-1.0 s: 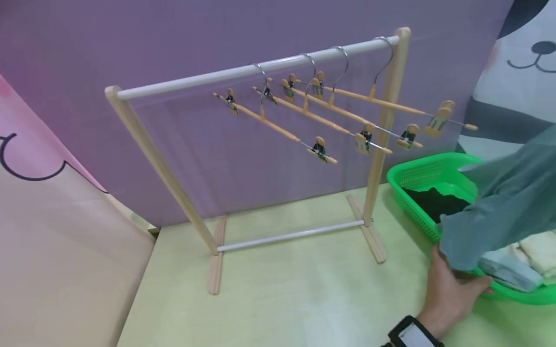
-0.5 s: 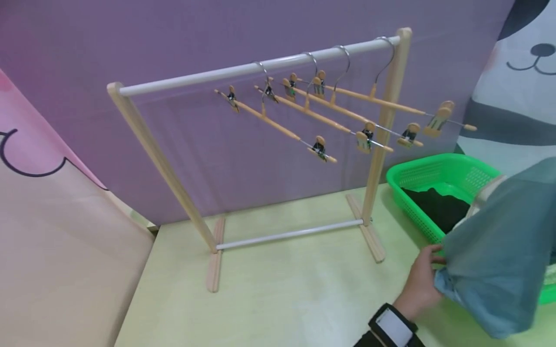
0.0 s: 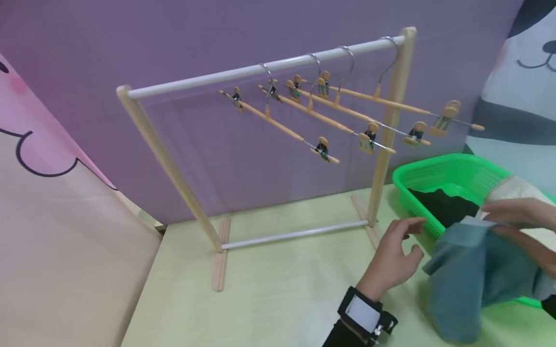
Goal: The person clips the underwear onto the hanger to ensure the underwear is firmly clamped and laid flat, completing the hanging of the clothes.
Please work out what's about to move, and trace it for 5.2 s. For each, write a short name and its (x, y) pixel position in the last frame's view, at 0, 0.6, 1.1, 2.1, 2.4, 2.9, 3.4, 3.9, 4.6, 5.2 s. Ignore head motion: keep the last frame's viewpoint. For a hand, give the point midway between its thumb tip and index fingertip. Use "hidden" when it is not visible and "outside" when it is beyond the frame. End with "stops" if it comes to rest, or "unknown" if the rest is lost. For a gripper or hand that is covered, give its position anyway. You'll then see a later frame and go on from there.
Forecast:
blue boxer underwear: (473, 275) (451, 282) (405, 271) (354, 251) (354, 249) (352, 241) (362, 310) (339, 300) (333, 298) (329, 298)
left hand: (425, 235) (425, 248) (359, 223) (271, 221) (269, 216) (258, 215) (234, 262) (269, 251) (291, 314) (266, 254)
right hand: (482, 220) (448, 232) (416, 234) (432, 217) (427, 217) (436, 206) (470, 240) (383, 229) (367, 287) (367, 291)

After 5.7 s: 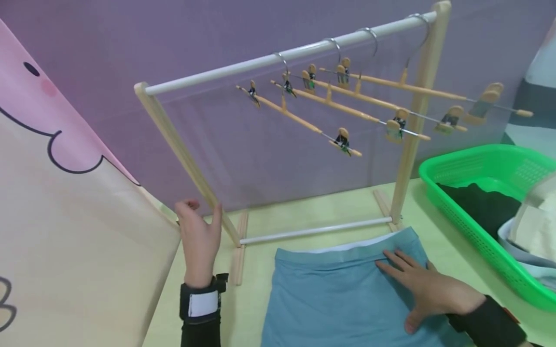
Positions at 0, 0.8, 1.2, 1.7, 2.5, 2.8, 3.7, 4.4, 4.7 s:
wooden clip hanger: (290, 116) (290, 116) (290, 116) (290, 116) (289, 116) (287, 117) (287, 107) (304, 151) (313, 176)
left hand: (211, 203) (218, 193) stops
right hand: (390, 293) (390, 294) (387, 282) (367, 200) (329, 136) (329, 132) (333, 130) (353, 175) (362, 195)

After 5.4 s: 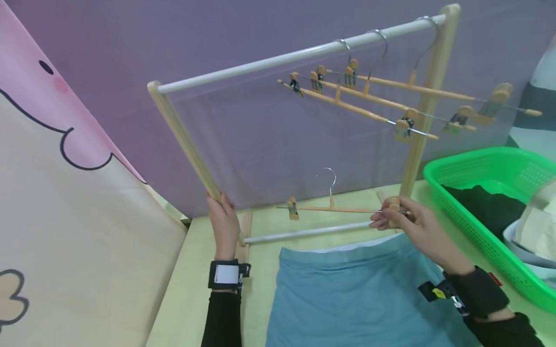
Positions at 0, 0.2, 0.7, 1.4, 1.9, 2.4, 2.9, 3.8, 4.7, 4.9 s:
blue boxer underwear: (354, 297) (354, 297) (354, 297) (373, 295) (364, 306) (366, 307) (373, 306) stops
wooden clip hanger: (334, 209) (332, 221) (336, 230) (338, 236) (338, 243) (338, 243) (338, 242) (340, 244) (322, 246) (321, 247)
left hand: (224, 192) (222, 194) (218, 205) (369, 329) (371, 343) (371, 343) (373, 320) (397, 233) stops
right hand: (384, 212) (381, 217) (381, 225) (383, 235) (384, 243) (384, 238) (383, 241) (384, 236) (409, 248) (407, 250)

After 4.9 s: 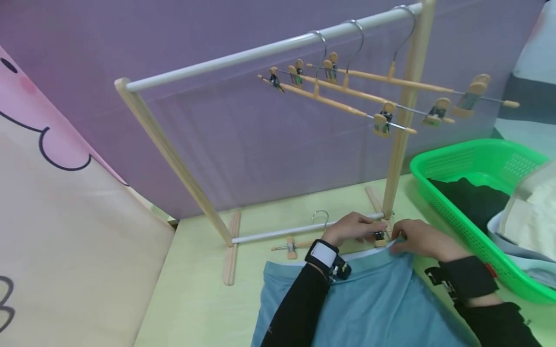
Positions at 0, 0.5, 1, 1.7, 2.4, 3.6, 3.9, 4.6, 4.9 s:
blue boxer underwear: (358, 302) (358, 301) (358, 300) (361, 299) (354, 299) (352, 301) (352, 304) (340, 304) (339, 306)
wooden clip hanger: (309, 245) (308, 246) (304, 251) (304, 251) (330, 244) (330, 244) (330, 244) (341, 244) (345, 242)
left hand: (385, 226) (384, 225) (382, 222) (383, 227) (313, 228) (277, 270) (276, 271) (277, 270) (275, 264)
right hand: (393, 246) (389, 245) (387, 239) (386, 231) (387, 234) (389, 224) (339, 223) (293, 256) (290, 250)

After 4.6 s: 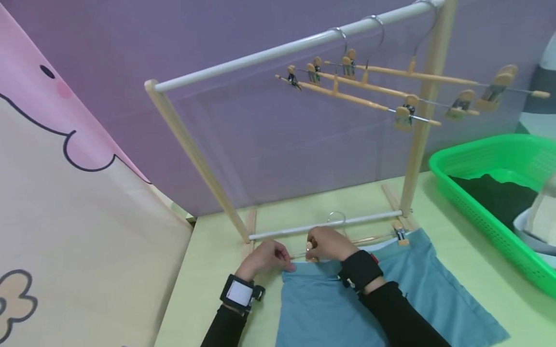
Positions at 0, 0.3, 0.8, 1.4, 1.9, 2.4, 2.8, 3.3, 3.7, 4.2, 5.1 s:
wooden clip hanger: (358, 242) (362, 240) (362, 238) (361, 238) (363, 239) (346, 243) (347, 242) (348, 245) (347, 242) stops
left hand: (294, 267) (292, 261) (308, 263) (307, 256) (303, 255) (302, 251) (302, 248) (301, 249) (300, 248) (294, 238) (231, 206)
right hand: (310, 253) (307, 247) (306, 237) (306, 237) (306, 239) (346, 226) (385, 225) (387, 242) (389, 237) stops

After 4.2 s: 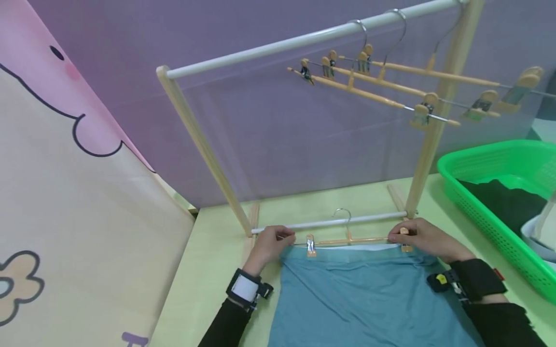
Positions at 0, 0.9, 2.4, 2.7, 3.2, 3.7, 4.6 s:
blue boxer underwear: (361, 299) (361, 299) (340, 249) (329, 233) (333, 203) (310, 175) (303, 163)
wooden clip hanger: (349, 241) (348, 241) (330, 195) (322, 184) (319, 153) (303, 112) (291, 106)
left hand: (297, 235) (235, 199) (242, 204) stops
right hand: (391, 238) (390, 237) (379, 202) (376, 193) (376, 166) (364, 128) (340, 114)

